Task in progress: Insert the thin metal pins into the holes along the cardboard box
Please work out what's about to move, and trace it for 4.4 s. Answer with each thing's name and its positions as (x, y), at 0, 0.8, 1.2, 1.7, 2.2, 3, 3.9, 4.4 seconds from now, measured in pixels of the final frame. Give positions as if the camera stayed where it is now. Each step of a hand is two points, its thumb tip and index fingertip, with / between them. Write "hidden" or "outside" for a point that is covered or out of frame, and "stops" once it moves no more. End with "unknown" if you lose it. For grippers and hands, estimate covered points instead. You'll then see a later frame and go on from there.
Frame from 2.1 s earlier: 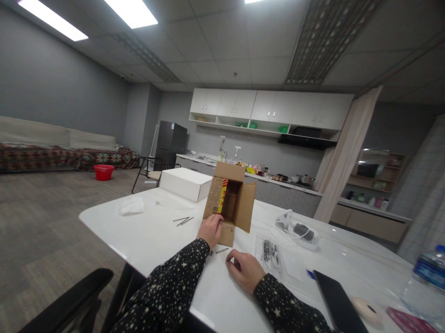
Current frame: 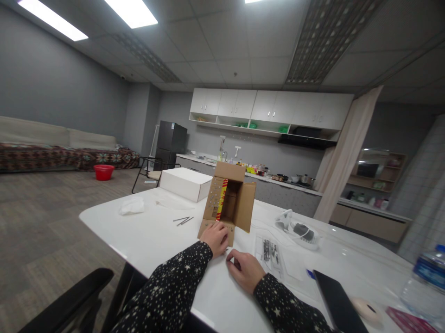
left hand: (226, 239)/(227, 238) (223, 235)/(225, 233) (221, 233)/(222, 231) (221, 233)/(222, 230) (220, 233)/(222, 230) (216, 229)/(224, 225) (226, 236)/(230, 236) (228, 240)/(231, 241)

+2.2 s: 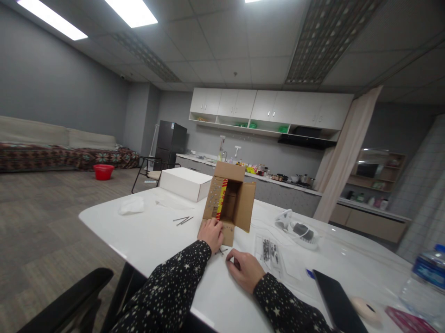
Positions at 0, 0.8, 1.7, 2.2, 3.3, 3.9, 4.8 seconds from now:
left hand: (220, 233)/(222, 230) (216, 229)/(224, 225) (225, 236)/(230, 236) (227, 240)/(231, 240) (225, 241)/(228, 240) (226, 239)/(230, 234) (222, 234)/(224, 232)

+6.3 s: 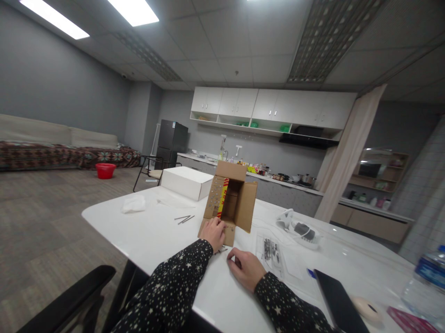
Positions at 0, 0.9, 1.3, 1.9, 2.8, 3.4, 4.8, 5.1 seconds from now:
left hand: (221, 233)/(225, 229) (219, 227)/(226, 223) (222, 225)/(228, 222) (227, 236)/(232, 235) (225, 243)/(229, 245) (227, 247)/(229, 247) (227, 237)/(231, 233) (227, 237)/(232, 230)

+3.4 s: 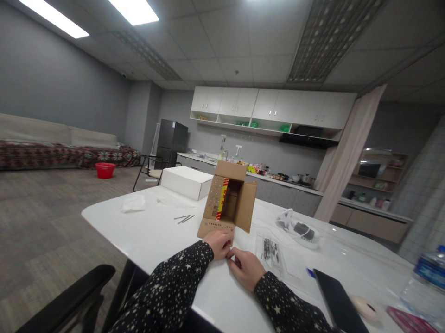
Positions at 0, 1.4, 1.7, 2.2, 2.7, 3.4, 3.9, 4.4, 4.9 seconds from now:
left hand: (226, 247)/(229, 247) (227, 237)/(231, 233) (227, 237)/(232, 229) (227, 237)/(229, 235) (225, 234)/(226, 232) (224, 233)/(225, 232) (221, 231)/(226, 229) (220, 229)/(226, 228) (224, 227)/(229, 225)

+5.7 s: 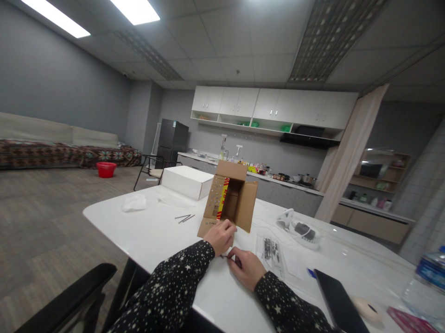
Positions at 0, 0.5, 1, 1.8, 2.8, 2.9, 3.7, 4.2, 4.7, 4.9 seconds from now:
left hand: (229, 236)/(235, 232) (229, 243)/(234, 239) (228, 245)/(231, 244) (227, 239)/(232, 231) (225, 235)/(229, 230) (225, 235)/(229, 230) (223, 231)/(229, 228) (227, 229)/(229, 226) stops

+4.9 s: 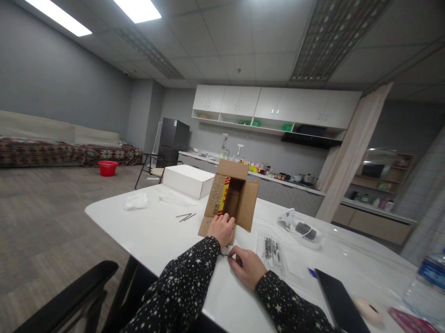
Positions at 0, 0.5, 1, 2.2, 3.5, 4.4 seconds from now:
left hand: (231, 229)/(232, 224) (229, 228)/(230, 225) (227, 226)/(226, 226) (229, 225)/(233, 223) (233, 240)/(238, 241) (235, 241)/(234, 244)

